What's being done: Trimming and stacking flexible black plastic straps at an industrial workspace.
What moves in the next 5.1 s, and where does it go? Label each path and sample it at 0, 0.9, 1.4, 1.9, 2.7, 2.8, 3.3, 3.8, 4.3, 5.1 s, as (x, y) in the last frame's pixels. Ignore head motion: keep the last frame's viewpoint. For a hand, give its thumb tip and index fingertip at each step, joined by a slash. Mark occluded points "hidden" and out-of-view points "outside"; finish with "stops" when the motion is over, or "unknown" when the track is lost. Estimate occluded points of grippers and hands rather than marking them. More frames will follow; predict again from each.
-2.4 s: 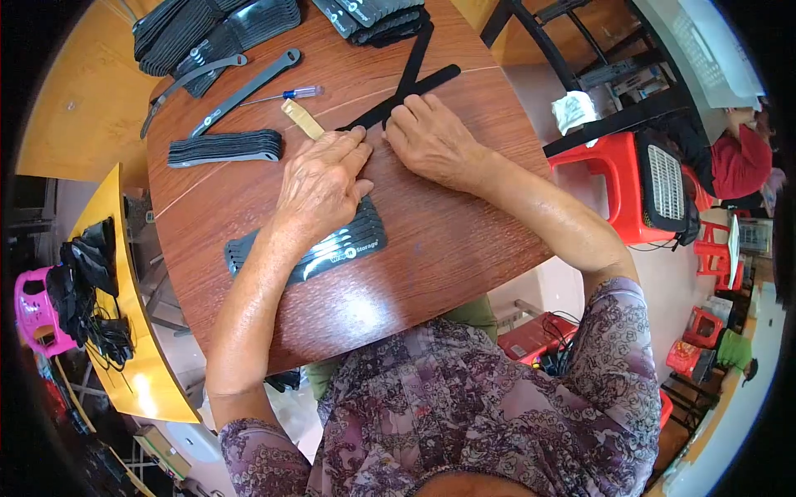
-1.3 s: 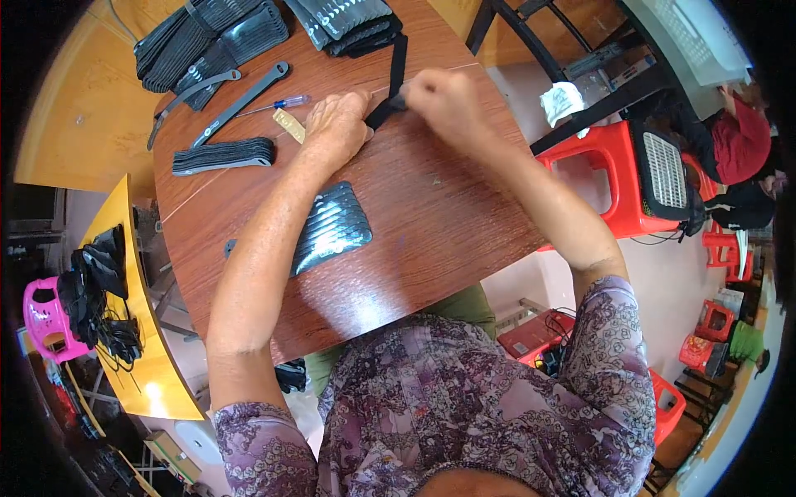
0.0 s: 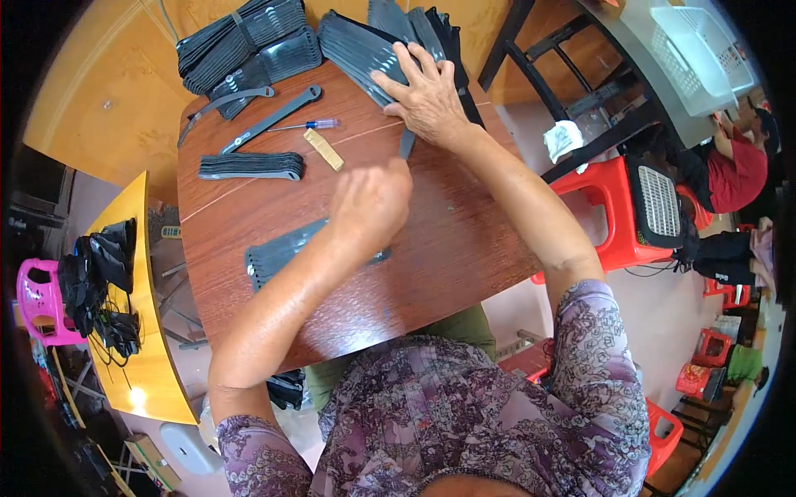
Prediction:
single grey-black strap with logo: (405, 147) (333, 308) (313, 318) (302, 324) (274, 308) (273, 306) stops
left hand: (391, 187)/(389, 185) (302, 317)/(324, 305) (298, 325)/(298, 329) (291, 326)/(291, 332) (267, 317)/(264, 304) (264, 316)/(262, 303) (260, 317)/(260, 305) stops
right hand: (387, 109)/(373, 74) (355, 306)/(338, 298) (326, 323)/(326, 313) (307, 325)/(309, 322) (276, 301)/(289, 312) (275, 297)/(291, 311) stops

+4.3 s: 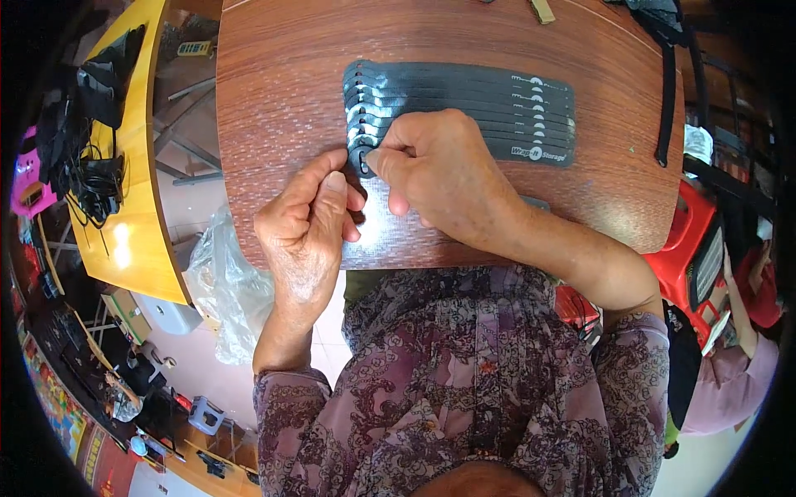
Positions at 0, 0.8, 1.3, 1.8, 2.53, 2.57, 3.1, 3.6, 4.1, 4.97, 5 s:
single grey-black strap with logo: (367, 162) (362, 160) (361, 161) (361, 161) (389, 162) (393, 162) (479, 161) (486, 162) stops
left hand: (337, 176)/(347, 157) (337, 177)/(347, 156) (337, 177)/(345, 155) (337, 175)/(334, 146) (348, 173)/(352, 158) (349, 173)/(352, 158) (369, 159)/(352, 154) stops
right hand: (377, 152)/(392, 172) (388, 153)/(399, 177) (386, 147)/(396, 178) (385, 150)/(395, 182) (412, 158)/(421, 172) (423, 157)/(430, 167) (567, 164)/(567, 159) (572, 168)/(579, 149) (572, 171)/(587, 144) stops

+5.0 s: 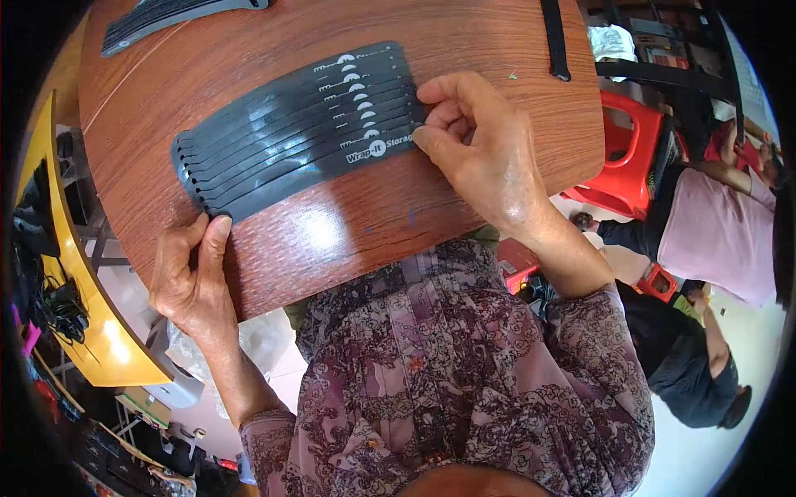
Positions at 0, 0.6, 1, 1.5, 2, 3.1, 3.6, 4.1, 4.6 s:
single grey-black strap with logo: (313, 174) (314, 174) (312, 172) (301, 170) (286, 155) (278, 140) (259, 154) hidden hidden
sheet of overlapping grey-black straps: (298, 127) (298, 127) (298, 127) (298, 127) (298, 127) (267, 106) (255, 116) (249, 104) (627, 22)
left hand: (221, 220)/(206, 223) (221, 219)/(207, 225) (222, 220)/(206, 223) (334, 241)/(266, 166) (225, 202)/(197, 161) (198, 142)/(174, 163) (184, 127)/(166, 133) (204, 23)/(168, 18) unknown
right hand: (425, 132)/(433, 98) (424, 129)/(430, 96) (423, 127)/(437, 102) (348, 227)/(323, 142) (421, 151)/(441, 85) unknown

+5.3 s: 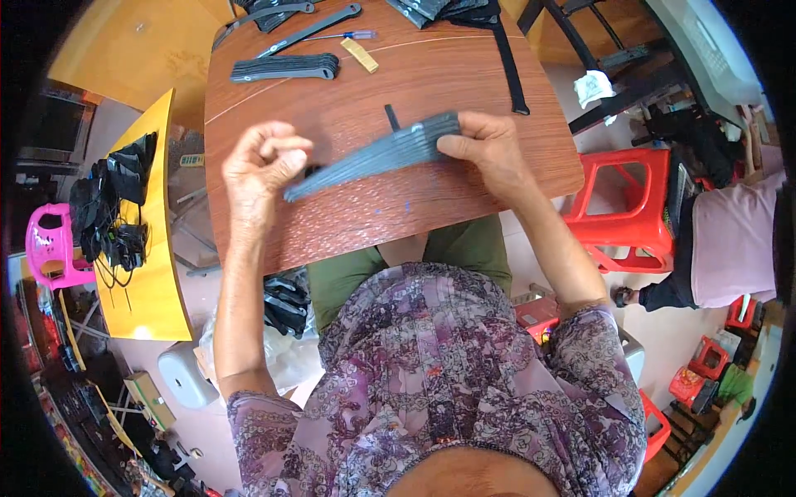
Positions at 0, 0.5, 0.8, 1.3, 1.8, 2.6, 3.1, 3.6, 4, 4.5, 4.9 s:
sheet of overlapping grey-black straps: (376, 157) (382, 116) (390, 105) (401, 93) (397, 54) outside outside outside outside outside outside
left hand: (304, 153)/(291, 130) (315, 161)/(320, 130) (333, 114)/(321, 96) (380, 87)/(367, 65) (392, 67)/(365, 48) outside outside outside outside (255, 293)/(428, 209) (199, 469)/(360, 398)
right hand: (441, 142)/(433, 129) (459, 116)/(453, 102) (472, 133)/(467, 115) (439, 125)/(432, 113) (415, 81)/(423, 80) outside outside outside/(501, 7) outside/(501, 9) (437, 13)/(435, 3) (363, 51)/(365, 44)

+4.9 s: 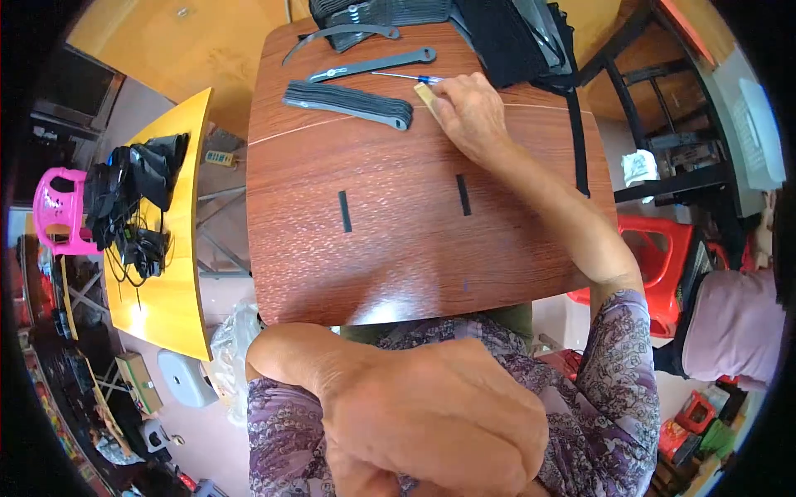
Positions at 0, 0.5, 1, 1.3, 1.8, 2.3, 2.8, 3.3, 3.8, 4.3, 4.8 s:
thick narrow stack of straps: (348, 103) (348, 103) (336, 103) (308, 106) (333, 200) (340, 208) (353, 250) (375, 237) (376, 226) (404, 222) (392, 243)
small blue-handled screwdriver: (419, 78) (419, 81) (450, 78) (469, 112) (445, 149) (441, 170) (527, 237) (505, 238) (489, 238) (476, 239) (457, 227)
left hand: outside (385, 153)/(381, 122) (350, 120)/(358, 87) (328, 94)/(319, 79) (280, 128)/(355, 114) (337, 175)/(351, 153) (327, 233)/(352, 189) (355, 200)/(368, 180) (356, 200)/(369, 181) (388, 213)/(400, 185) (375, 211)/(383, 205)
right hand: (435, 99)/(438, 91) (431, 84)/(435, 76) (463, 83)/(458, 65) (486, 115)/(472, 108) (460, 151)/(445, 145) (444, 175)/(433, 170) (546, 216)/(515, 213) unknown

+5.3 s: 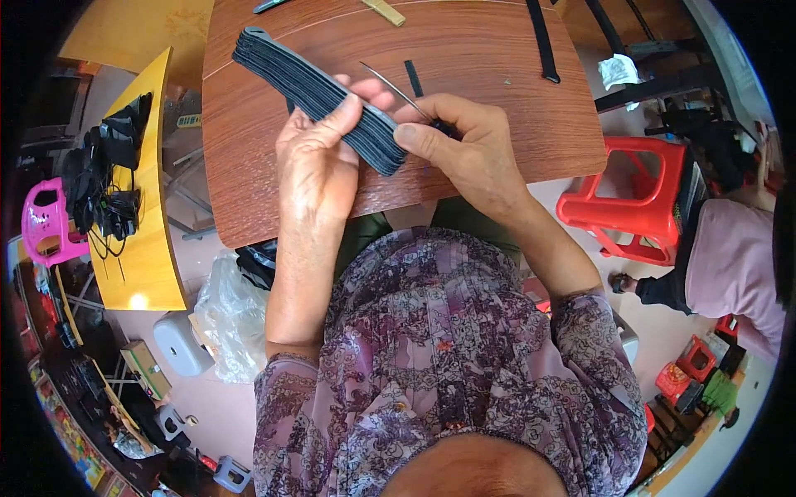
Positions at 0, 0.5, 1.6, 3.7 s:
thick narrow stack of straps: (323, 102) (338, 111) (346, 112) (333, 101)
small blue-handled screwdriver: (417, 109) (416, 106) (432, 138) (604, 52)
left hand: (351, 98)/(346, 84) (365, 109)/(356, 99) (375, 119)/(364, 101) (369, 176)/(381, 145)
right hand: (402, 135)/(399, 121) (410, 129)/(406, 133) (419, 148)/(412, 134) (517, 97)/(519, 96)

